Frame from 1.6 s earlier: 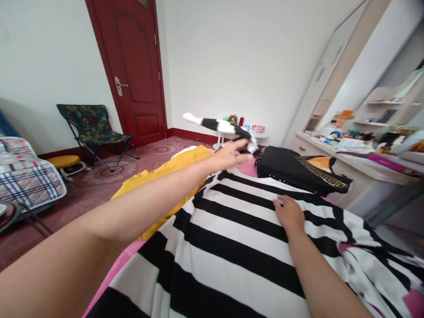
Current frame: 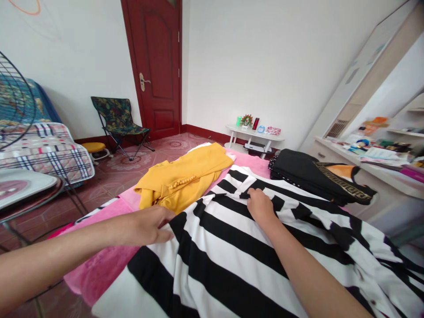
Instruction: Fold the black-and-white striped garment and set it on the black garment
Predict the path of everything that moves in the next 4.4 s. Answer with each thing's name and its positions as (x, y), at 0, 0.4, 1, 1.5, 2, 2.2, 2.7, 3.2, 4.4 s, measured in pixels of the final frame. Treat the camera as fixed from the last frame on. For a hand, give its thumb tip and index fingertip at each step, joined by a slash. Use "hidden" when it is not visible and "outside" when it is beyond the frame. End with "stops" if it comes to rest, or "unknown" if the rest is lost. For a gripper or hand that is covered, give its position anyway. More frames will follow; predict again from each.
black-and-white striped garment: (255, 252) (262, 251) (279, 253) (279, 246) (279, 243) (277, 239) (276, 230) (268, 223) (277, 238)
left hand: (170, 236)/(169, 235) (225, 250)/(217, 242) (272, 240)/(263, 245) (256, 209)/(253, 203) (255, 203)/(261, 202) (256, 206)/(262, 205) (258, 211)/(264, 209) (257, 206)/(263, 207) (253, 203)/(253, 189)
right hand: (252, 198)/(249, 196) (273, 188)/(273, 181) (281, 195)/(275, 189) (288, 199)/(285, 195) (307, 194)/(307, 189) (305, 195)/(300, 187) (252, 174)/(254, 170) (252, 172)/(253, 173) (257, 183)/(256, 177)

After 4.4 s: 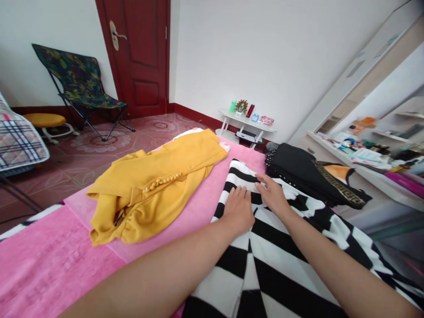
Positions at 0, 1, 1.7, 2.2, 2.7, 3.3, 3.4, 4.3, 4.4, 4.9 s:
black-and-white striped garment: (275, 252) (288, 286) (278, 264) (282, 259) (289, 278) (287, 270) (288, 267) (284, 272) (278, 271) (276, 277)
left hand: (250, 210)/(250, 191) (252, 215)/(255, 214) (254, 214)/(262, 206) (253, 218)/(266, 206) (251, 194)/(251, 183) (242, 189)/(244, 181) (245, 195)/(251, 188) (262, 205)/(256, 188) (263, 214)/(258, 196) (264, 217)/(259, 198)
right hand: (255, 184)/(253, 176) outside (338, 223)/(337, 212) (368, 204)/(378, 214) (351, 172)/(357, 169) (232, 267)/(226, 261) (229, 264)/(226, 263) (235, 266)/(233, 270) (259, 251)/(253, 251) (398, 300)/outside

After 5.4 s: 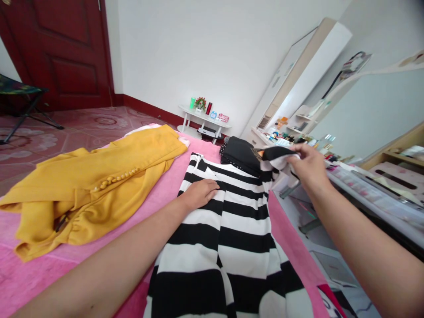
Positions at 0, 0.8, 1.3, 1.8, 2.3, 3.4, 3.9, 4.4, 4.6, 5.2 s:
black-and-white striped garment: (225, 234) (224, 243) (214, 241) (212, 230) (208, 216) (205, 239) (207, 235) (204, 229) (209, 223) (207, 214)
left hand: (217, 192)/(220, 189) (212, 194)/(218, 187) (207, 171)/(221, 168) (189, 165)/(192, 168) (219, 187)/(211, 171) (214, 190)/(209, 176) (208, 186)/(213, 184) (200, 179)/(206, 180) (201, 181)/(206, 181) (197, 177)/(194, 173)
right hand: (281, 149)/(282, 140) (283, 287)/(278, 262) (275, 296)/(259, 247) (240, 282)/(231, 286) (220, 176)/(222, 170) (244, 260)/(234, 240) unknown

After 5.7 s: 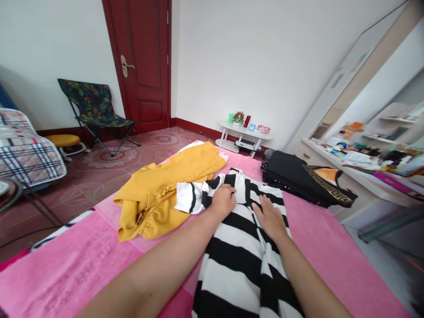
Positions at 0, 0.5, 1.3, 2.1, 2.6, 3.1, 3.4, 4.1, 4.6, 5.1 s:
black-and-white striped garment: (245, 246) (241, 250) (261, 294) (254, 245) (252, 235) (251, 228) (248, 228) (252, 253) (263, 236) (275, 217)
left hand: (232, 195)/(237, 192) (196, 195)/(192, 186) (368, 295)/(363, 277) (281, 238)/(279, 216) (284, 242)/(275, 207) (283, 236)/(264, 202) (281, 234)/(263, 203) (277, 242)/(271, 215) (201, 291)/(223, 299) (239, 197)/(236, 201)
right hand: (254, 206)/(261, 197) (261, 203)/(261, 198) (297, 204)/(281, 199) (288, 210)/(286, 205) (276, 181)/(277, 185) (259, 177)/(260, 177) (237, 179)/(232, 177) (279, 238)/(271, 219) unknown

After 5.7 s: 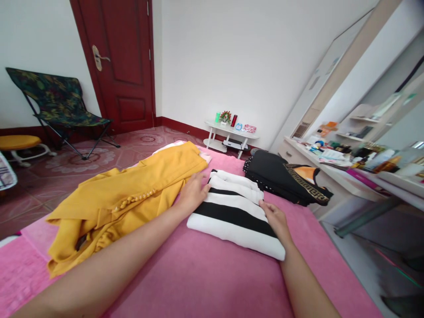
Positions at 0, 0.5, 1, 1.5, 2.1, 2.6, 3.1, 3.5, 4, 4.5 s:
black-and-white striped garment: (235, 214) (237, 214) (237, 210) (234, 211) (234, 228) (232, 240) (227, 231) (227, 232) (227, 237) (230, 239)
left hand: (211, 186)/(211, 181) (249, 231)/(253, 216) (237, 191)/(232, 179) (226, 181)/(210, 168) (202, 220)/(214, 217) (242, 207)/(245, 188) (232, 209)/(230, 192) (230, 208)/(224, 190) (186, 295)/(209, 254) (182, 247)/(204, 240)
right hand: (261, 201)/(260, 206) (256, 196)/(260, 186) (251, 191)/(253, 192) (251, 188)/(258, 188) (280, 270)/(271, 251) (264, 196)/(261, 179) (240, 211)/(240, 197) (244, 211)/(244, 201) (273, 314)/(264, 261) (292, 294)/(277, 276)

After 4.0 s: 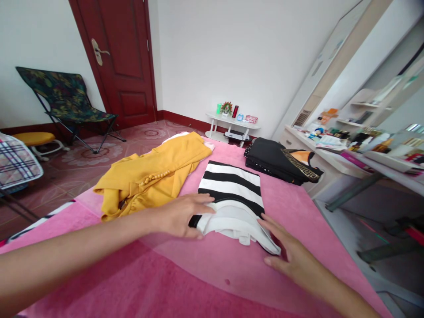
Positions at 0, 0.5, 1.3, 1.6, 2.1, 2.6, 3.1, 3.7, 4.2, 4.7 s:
black-and-white striped garment: (231, 201) (233, 199) (228, 199) (227, 198) (226, 197) (227, 202) (227, 201) (227, 200) (218, 200) (209, 199)
left hand: (202, 235)/(217, 211) (197, 205)/(213, 201) (225, 234)/(232, 222) (222, 222)/(229, 216) (216, 231)/(219, 230) (234, 188)/(236, 174) (229, 188)/(226, 175) (216, 188)/(206, 167) (211, 177)/(223, 165) (219, 177)/(224, 168)
right hand: (265, 250)/(260, 219) (278, 231)/(267, 223) (249, 243)/(242, 229) (249, 234)/(239, 222) (243, 241)/(231, 239) (235, 189)/(238, 177) (237, 193)/(238, 182) (248, 192)/(264, 185) (233, 203)/(234, 192) (228, 212)/(218, 187)

